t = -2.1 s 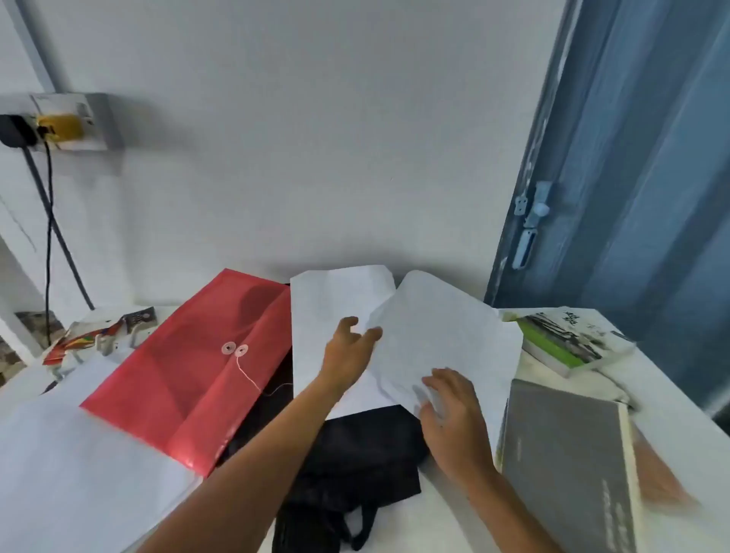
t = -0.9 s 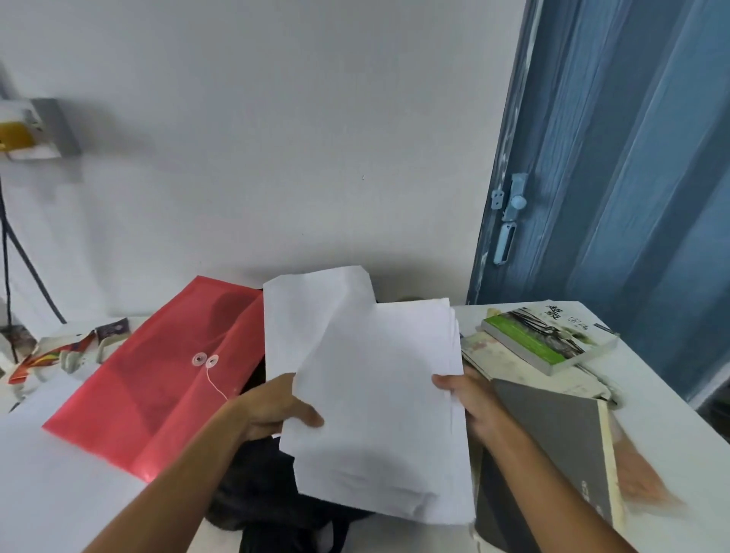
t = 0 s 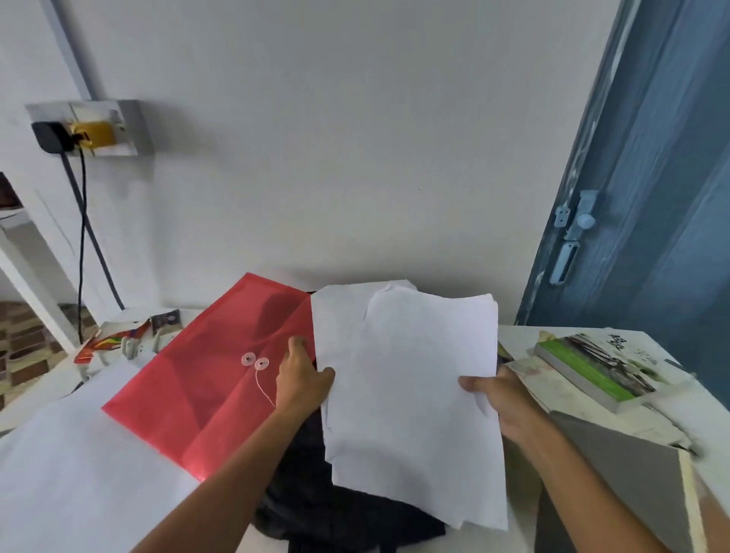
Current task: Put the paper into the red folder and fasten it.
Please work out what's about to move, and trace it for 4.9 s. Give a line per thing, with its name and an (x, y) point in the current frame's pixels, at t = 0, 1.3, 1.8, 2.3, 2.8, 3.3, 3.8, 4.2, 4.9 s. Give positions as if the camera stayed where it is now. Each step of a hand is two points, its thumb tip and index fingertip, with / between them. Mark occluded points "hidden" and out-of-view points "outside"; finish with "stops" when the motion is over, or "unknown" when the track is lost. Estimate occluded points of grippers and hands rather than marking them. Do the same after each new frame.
white paper sheets: (420, 408) (410, 393) (379, 307) (284, 355) (170, 428) (197, 418) (180, 427) (173, 432) (278, 322)
white paper sheets: (80, 473) (80, 473) (80, 473) (80, 473) (80, 473) (80, 481) (54, 467) outside (122, 465)
left hand: (329, 370)/(310, 348) (362, 376)/(355, 353) (333, 330)/(335, 323) (238, 362)/(235, 342) (36, 503)/(3, 487) (33, 489)/(31, 485) outside outside (39, 485)/(38, 453)
right hand: (457, 383)/(454, 366) (458, 369)/(472, 338) (416, 327)/(415, 318) (342, 357)/(334, 337) (230, 432)/(221, 414) (246, 431)/(240, 414) (233, 434)/(226, 417) (234, 438)/(218, 420) (288, 375)/(301, 345)

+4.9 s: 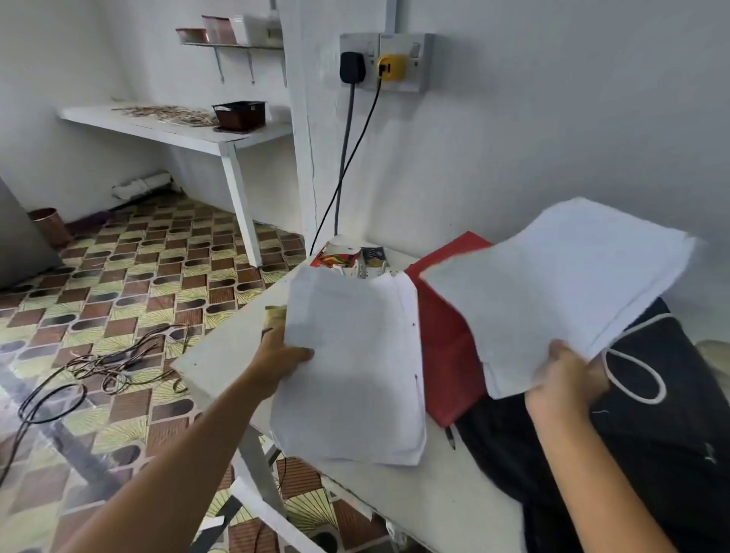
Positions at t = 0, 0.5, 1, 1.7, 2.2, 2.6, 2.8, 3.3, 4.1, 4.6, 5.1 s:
white paper sheets: (559, 291) (382, 360) (391, 309) (341, 292) (355, 294) (358, 319) (363, 316) (459, 299) (623, 302) (606, 297) (603, 379)
white paper sheets: (351, 365) (351, 445) hidden hidden hidden hidden hidden hidden hidden hidden hidden
red string-tie folder: (451, 336) (451, 336) (451, 336) (451, 336) (451, 336) (451, 336) (451, 336) (451, 336) (451, 336) (440, 312) (456, 327)
left hand: (316, 358)/(312, 332) (303, 310)/(339, 326) (338, 315)/(340, 296) (294, 300)/(283, 278) (295, 267)/(291, 258) (323, 312)/(316, 303) (315, 317)/(312, 313) (387, 265)/(410, 281) (484, 348)/(466, 320) (543, 396)/(539, 355) (493, 407)/(481, 375)
right hand: (546, 347)/(568, 321) (435, 370)/(418, 356) (429, 335)/(432, 302) (398, 315)/(401, 306) (411, 275)/(414, 281) (398, 290)/(393, 289) (392, 322)/(388, 314) (500, 331)/(491, 312) (628, 358)/(636, 336) (610, 351)/(616, 331) (685, 424)/(655, 398)

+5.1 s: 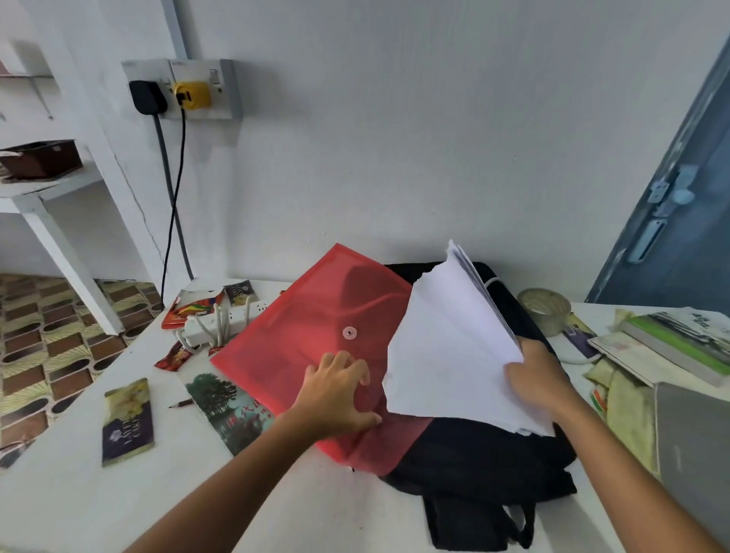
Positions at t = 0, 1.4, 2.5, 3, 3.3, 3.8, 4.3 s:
white paper sheets: (459, 351) (494, 351) (430, 362) (391, 350) (387, 350) hidden hidden
red string-tie folder: (325, 348) (380, 326) (375, 335) (389, 343) (388, 345) (394, 349) (376, 365)
left hand: (379, 413)/(363, 385) (410, 368)/(433, 319) (412, 388)/(435, 334) (430, 395)/(453, 334) (432, 389)/(446, 333) (447, 397)/(442, 378) (405, 393)/(398, 396)
right hand: (518, 368)/(496, 354) (533, 372)/(520, 353) (469, 365)/(450, 353) (432, 348)/(418, 355) (444, 367)/(441, 364) (506, 365)/(495, 339) (431, 383)/(427, 389)

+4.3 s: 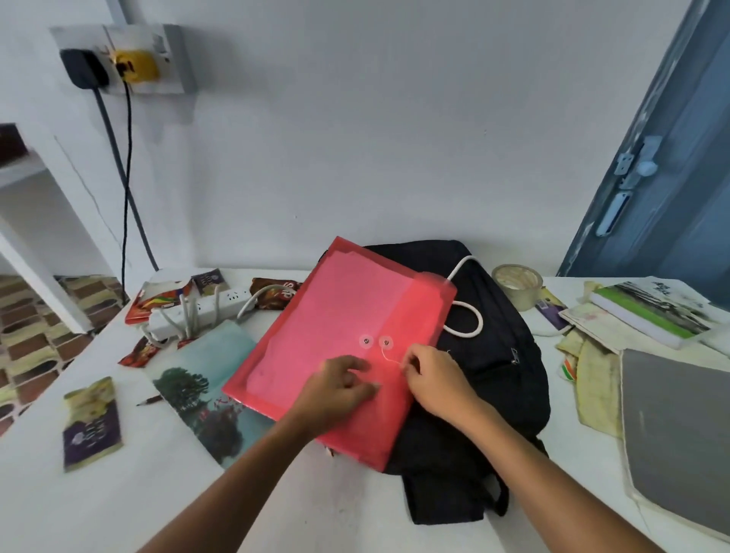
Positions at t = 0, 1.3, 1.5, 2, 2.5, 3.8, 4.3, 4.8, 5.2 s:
red string-tie folder: (344, 348) (329, 371) (335, 374) (343, 336) (388, 356) (432, 416) (430, 411) (427, 417) (417, 418)
left hand: (380, 374)/(373, 378) (294, 341)/(270, 306) (284, 333)/(272, 327) (309, 357)/(304, 337) (424, 402)/(423, 389) (414, 345)/(402, 326) (415, 343)/(403, 323) (406, 336)/(405, 322) (385, 332)/(400, 328)
right hand: (406, 362)/(402, 368) (374, 357)/(368, 358) (377, 353)/(372, 354) (392, 288)/(385, 291) (428, 335)/(416, 345) (442, 381)/(435, 380) (454, 408)/(445, 419) (409, 364)/(401, 371) (391, 361)/(399, 356)

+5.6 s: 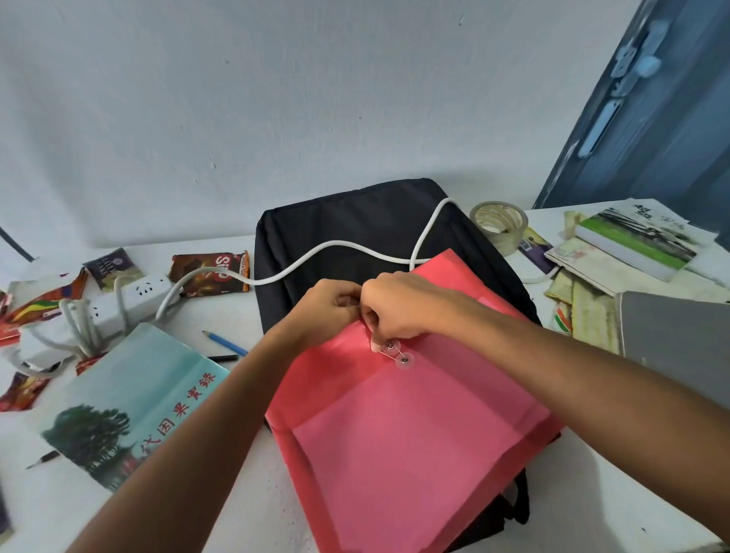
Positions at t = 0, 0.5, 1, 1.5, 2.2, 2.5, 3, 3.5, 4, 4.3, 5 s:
red string-tie folder: (411, 410) (410, 403) (428, 393) (427, 383) (402, 304) (407, 319) (389, 316) (388, 371) (391, 375) (385, 370) (380, 370)
left hand: (361, 316)/(373, 314) (374, 325)/(386, 323) (380, 296)/(403, 289) (382, 275)/(407, 259) (348, 252)/(362, 220) (346, 269)/(363, 235) (335, 271)/(342, 234) (361, 287)/(393, 252) (354, 283)/(374, 277) (351, 287)/(371, 270) (349, 280)/(373, 266)
right hand: (374, 347)/(382, 332) (371, 334)/(390, 326) (373, 302)/(392, 289) (385, 271)/(408, 261) (445, 256)/(418, 244) (446, 248)/(421, 238) (430, 284)/(412, 293) (385, 309)/(396, 310) (360, 294)/(376, 292) (379, 282)/(395, 284) (410, 308)/(410, 330)

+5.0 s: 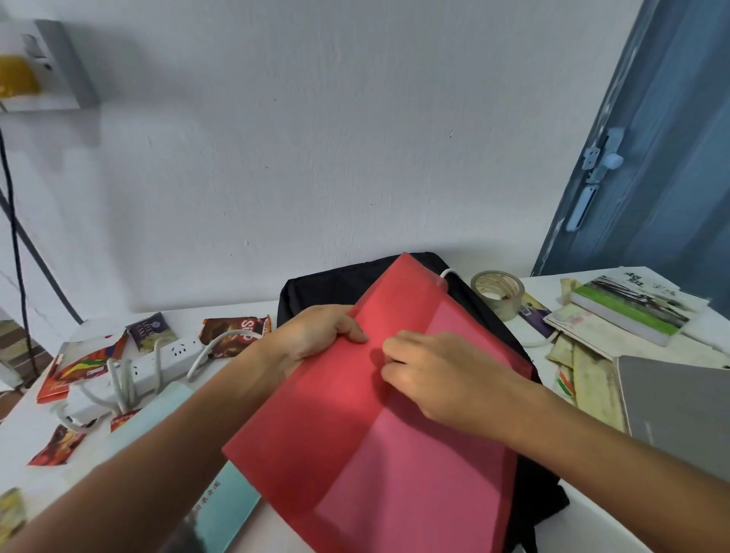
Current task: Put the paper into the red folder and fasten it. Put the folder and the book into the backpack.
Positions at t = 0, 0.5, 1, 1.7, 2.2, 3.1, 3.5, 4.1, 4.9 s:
red string-tie folder: (388, 428) (390, 429) (380, 426) (390, 441) (391, 439) (406, 415) (423, 439) (564, 428) outside
left hand: (361, 343)/(382, 331) (366, 345)/(376, 339) (353, 338)/(376, 327) (370, 351)/(388, 335) (367, 355)/(386, 332) (349, 339)/(364, 330) (393, 337)/(416, 314) (429, 472)/(424, 459) (393, 473)/(382, 485)
right hand: (413, 369)/(414, 390) (366, 356)/(364, 355) (405, 357)/(397, 350) (396, 365)/(397, 379) (400, 350)/(410, 335) (464, 303)/(448, 321) (512, 420)/(487, 383) (628, 490)/(648, 470) outside

